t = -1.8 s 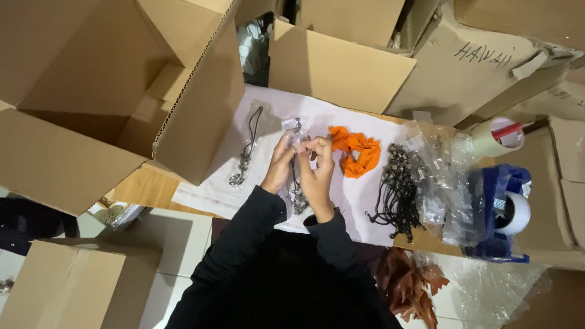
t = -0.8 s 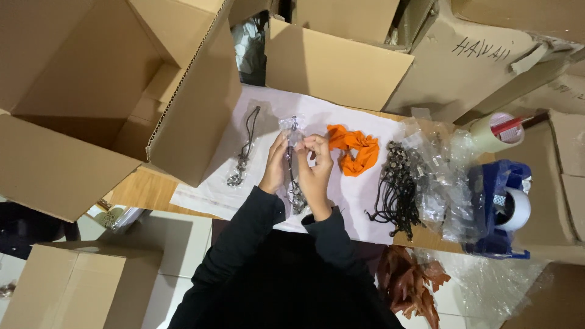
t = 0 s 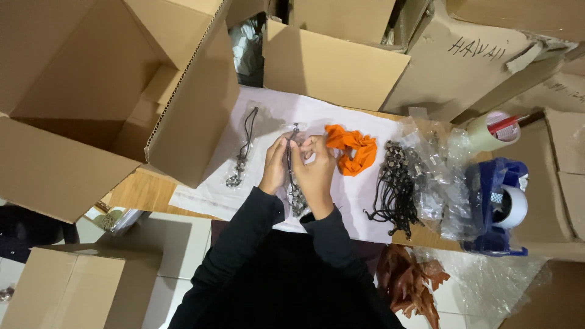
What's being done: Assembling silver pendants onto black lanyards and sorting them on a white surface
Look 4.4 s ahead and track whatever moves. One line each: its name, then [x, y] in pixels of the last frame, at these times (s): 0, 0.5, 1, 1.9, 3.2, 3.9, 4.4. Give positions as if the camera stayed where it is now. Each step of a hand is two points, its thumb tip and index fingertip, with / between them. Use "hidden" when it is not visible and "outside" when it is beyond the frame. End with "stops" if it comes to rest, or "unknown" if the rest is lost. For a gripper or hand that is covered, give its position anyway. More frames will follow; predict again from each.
black cord necklace in clear plastic bag: [293, 171] [292, 171] [283, 163] [251, 140] [249, 148] stops
left hand: [285, 139]/[300, 133] [282, 137]/[293, 135] [265, 134]/[277, 130] [252, 180]/[246, 163] [328, 188]/[327, 171] [331, 198]/[330, 182] [332, 206]/[333, 189]
right hand: [293, 144]/[306, 146] [289, 148]/[310, 143] [281, 175]/[296, 163] [256, 167]/[262, 159] [383, 210]/[396, 208] [443, 202]/[438, 202] [418, 194]/[432, 179]

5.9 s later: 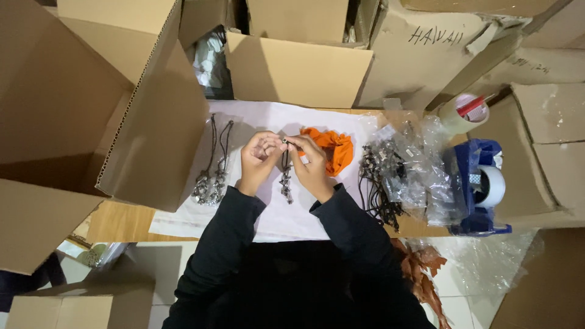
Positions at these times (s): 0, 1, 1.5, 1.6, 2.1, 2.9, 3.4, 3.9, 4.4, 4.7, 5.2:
orange cloth: [332, 149] [332, 149] [332, 149] [332, 149] [332, 149] [332, 149] [332, 149] [332, 149] [323, 145] [332, 135] [288, 158]
left hand: [284, 147]/[277, 136] [283, 147]/[283, 139] [283, 148]/[281, 142] [283, 148]/[281, 142] [282, 147]/[287, 141] [279, 147]/[276, 130] [277, 148]/[274, 132] [268, 140]/[267, 134] [262, 137]/[258, 130] [267, 139]/[262, 131] [278, 146]/[275, 137]
right hand: [290, 145]/[286, 137] [288, 145]/[287, 141] [291, 147]/[291, 145] [291, 149]/[291, 145] [290, 147]/[289, 142] [282, 149]/[286, 140] [282, 152]/[284, 142] [292, 142]/[295, 144] [313, 153]/[324, 135] [348, 133]/[350, 119] [291, 144]/[300, 149]

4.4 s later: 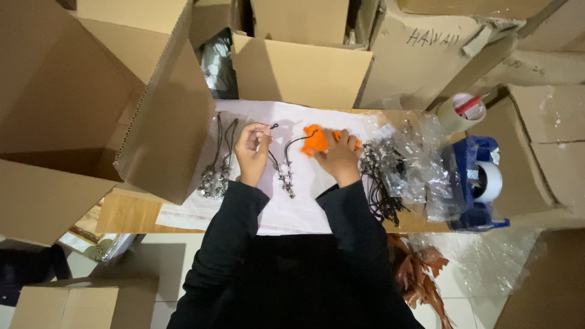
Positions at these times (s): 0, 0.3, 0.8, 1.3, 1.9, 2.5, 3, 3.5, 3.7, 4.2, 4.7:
orange cloth: [326, 142] [335, 131] [293, 151] [290, 150] [308, 156] [300, 151] [321, 142] [298, 154] [292, 155] [285, 164] [295, 152]
left hand: [268, 132]/[265, 125] [273, 133]/[268, 126] [283, 141]/[280, 131] [278, 144]/[273, 122] [299, 149]/[299, 157] [291, 152]/[295, 149] [291, 143]/[297, 147] [283, 140]/[287, 137] [283, 137]/[288, 141] [248, 130]/[254, 130] [284, 139]/[286, 135]
right hand: [316, 149]/[328, 132] [350, 129]/[352, 114] [296, 138]/[304, 143] [285, 144]/[291, 127] [322, 126]/[322, 127] [302, 132]/[301, 139] [340, 125]/[329, 118] [302, 135]/[296, 139] [289, 140]/[288, 152] [279, 153]/[280, 162] [301, 134]/[296, 129]

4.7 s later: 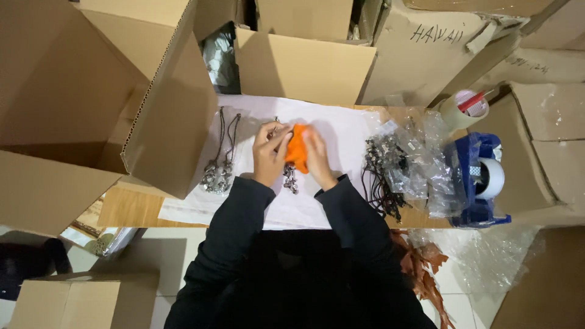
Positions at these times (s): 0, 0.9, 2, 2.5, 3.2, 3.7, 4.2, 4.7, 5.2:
black cord necklace with silver pendants: [289, 174] [286, 170] [287, 179] [276, 170] [294, 161] [294, 164] [296, 156] [284, 148] [296, 155]
orange cloth: [298, 147] [312, 141] [289, 159] [285, 174] [302, 145] [299, 147] [318, 144] [290, 152] [310, 145]
left hand: [287, 133]/[290, 129] [264, 127]/[266, 125] [254, 123]/[257, 119] [236, 119]/[235, 116] [225, 123]/[226, 122] [292, 133]/[292, 130] [291, 132]/[290, 140] [286, 130]/[285, 138] [286, 130]/[287, 136]
right hand: [304, 128]/[299, 124] [336, 124]/[344, 118] [283, 149]/[284, 137] [276, 172]/[269, 170] [323, 125]/[304, 120] [303, 132]/[299, 128] [330, 130]/[327, 123] [289, 142]/[289, 133] [321, 127]/[324, 122]

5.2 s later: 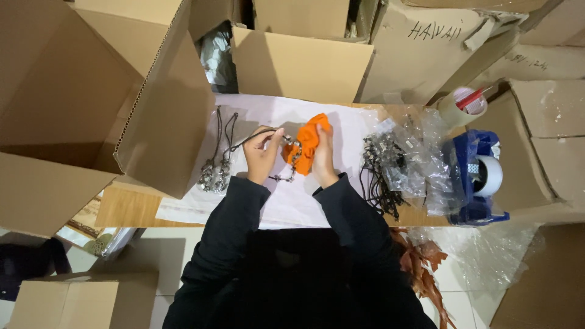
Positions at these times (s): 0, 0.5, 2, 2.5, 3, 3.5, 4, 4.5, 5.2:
black cord necklace with silver pendants: [292, 154] [289, 153] [280, 152] [281, 150] [279, 141] [281, 140] [282, 146] [282, 143] [287, 147]
orange cloth: [307, 143] [311, 142] [304, 145] [310, 143] [298, 156] [296, 156] [301, 150] [296, 150] [302, 152]
left hand: [282, 129]/[283, 135] [277, 129]/[281, 134] [268, 125]/[271, 128] [268, 125]/[272, 127] [282, 128]/[282, 133] [281, 128]/[284, 135] [276, 129]/[279, 134] [278, 127]/[281, 132] [284, 130]/[284, 137]
right hand: [318, 125]/[321, 120] [334, 120]/[338, 121] [320, 125]/[317, 123] [323, 132]/[328, 129] [287, 136]/[295, 131] [298, 133]/[296, 137] [317, 120]/[318, 117] [285, 139]/[282, 132] [295, 134]/[294, 144]

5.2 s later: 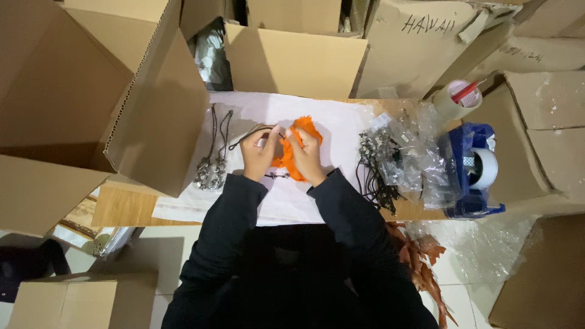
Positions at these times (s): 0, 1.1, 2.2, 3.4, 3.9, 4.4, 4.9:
right hand: [289, 131]/[288, 141] [288, 123]/[284, 125] [288, 133]/[283, 123] [280, 138]/[283, 128] [287, 140]/[287, 132] [297, 127]/[303, 121] [300, 124]/[305, 120]

